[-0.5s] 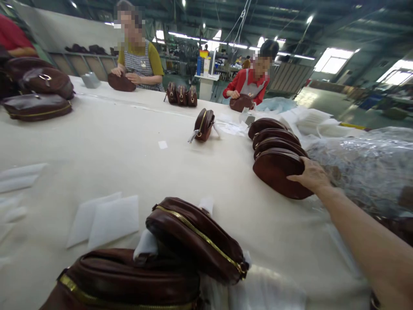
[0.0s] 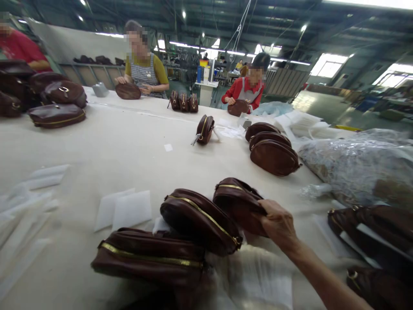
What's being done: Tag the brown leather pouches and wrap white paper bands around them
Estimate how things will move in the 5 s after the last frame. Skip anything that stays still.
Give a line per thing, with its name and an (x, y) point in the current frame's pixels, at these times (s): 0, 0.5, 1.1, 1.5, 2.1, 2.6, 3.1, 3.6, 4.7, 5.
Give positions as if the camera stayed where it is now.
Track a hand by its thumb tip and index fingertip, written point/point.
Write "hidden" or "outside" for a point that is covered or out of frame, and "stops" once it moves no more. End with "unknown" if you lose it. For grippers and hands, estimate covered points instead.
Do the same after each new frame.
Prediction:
brown leather pouch with gold zipper: (241, 205) (249, 204) stops
right hand: (259, 209)/(256, 208) outside unknown

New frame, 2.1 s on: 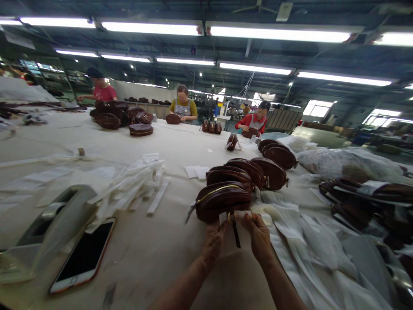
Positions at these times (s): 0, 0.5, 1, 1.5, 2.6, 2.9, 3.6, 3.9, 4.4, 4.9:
white wrapping sheet: (234, 219) (229, 215) (223, 223) (222, 221) (223, 216) (219, 228) (221, 237) (218, 233) (220, 225) (217, 232)
left hand: (229, 220)/(230, 216) (227, 214)/(227, 211) (218, 225)/(215, 222) (220, 222)/(218, 217) (220, 217)/(218, 213) (213, 210)/(214, 215) (223, 223)/(221, 220) (222, 222)/(223, 219) (219, 221)/(218, 223) (221, 228)/(220, 224)
right hand: (247, 215)/(244, 218) (242, 212)/(240, 215) (222, 228)/(222, 224) (224, 225)/(225, 219) (223, 217)/(224, 213) (223, 220)/(223, 218) (222, 221)/(223, 217) (221, 219)/(221, 218) (221, 218)/(222, 228) (221, 219)/(221, 222)

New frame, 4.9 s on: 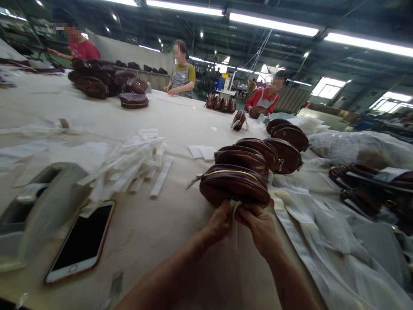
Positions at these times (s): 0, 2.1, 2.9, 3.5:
white wrapping sheet: (234, 220) (234, 222) (235, 224) (232, 232)
left hand: (237, 216)/(236, 211) (233, 208)/(231, 209) (234, 213)/(233, 210) (231, 212)/(227, 208)
right hand: (240, 208)/(238, 209) (340, 281)/(338, 274) (234, 202)/(247, 204) (233, 209)/(226, 208)

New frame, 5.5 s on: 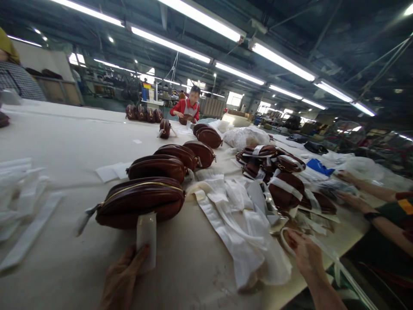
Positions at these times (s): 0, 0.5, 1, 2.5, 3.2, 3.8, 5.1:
brown leather pouch with gold zipper: (141, 203) (134, 207) (132, 206) (140, 205) (138, 203) (150, 202) hidden
left hand: (148, 245)/(145, 248) (141, 253)/(147, 250) (138, 255)/(142, 251) (143, 250)/(144, 248) (111, 234)/(114, 221) (151, 192)/(151, 187) outside

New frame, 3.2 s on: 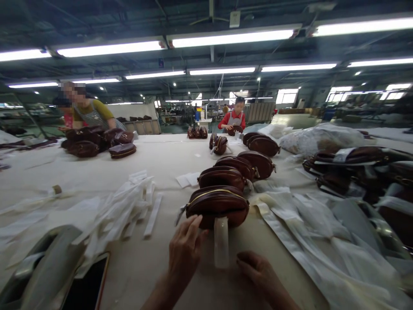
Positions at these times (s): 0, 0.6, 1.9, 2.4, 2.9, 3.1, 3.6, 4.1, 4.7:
brown leather pouch with gold zipper: (217, 207) (222, 208) hidden (210, 259) (217, 257) (218, 257) (216, 257) (216, 253) (218, 252)
white wrapping sheet: (221, 242) (220, 239) hidden hidden (228, 306) (229, 306) (229, 305) (233, 293) (230, 305)
narrow white paper strip: hidden hidden hidden (156, 183) (226, 227) (226, 230) (216, 236) (212, 237) (218, 235)
left hand: (204, 227)/(203, 218) (223, 198)/(222, 194) (129, 205)/(123, 203) (147, 201)/(146, 194) (196, 236)/(202, 231) (198, 238)/(204, 236) (197, 239)/(203, 235) (218, 248)/(211, 231) (221, 244)/(217, 224)
right hand: (236, 261)/(233, 260) (243, 268)/(238, 273) unknown

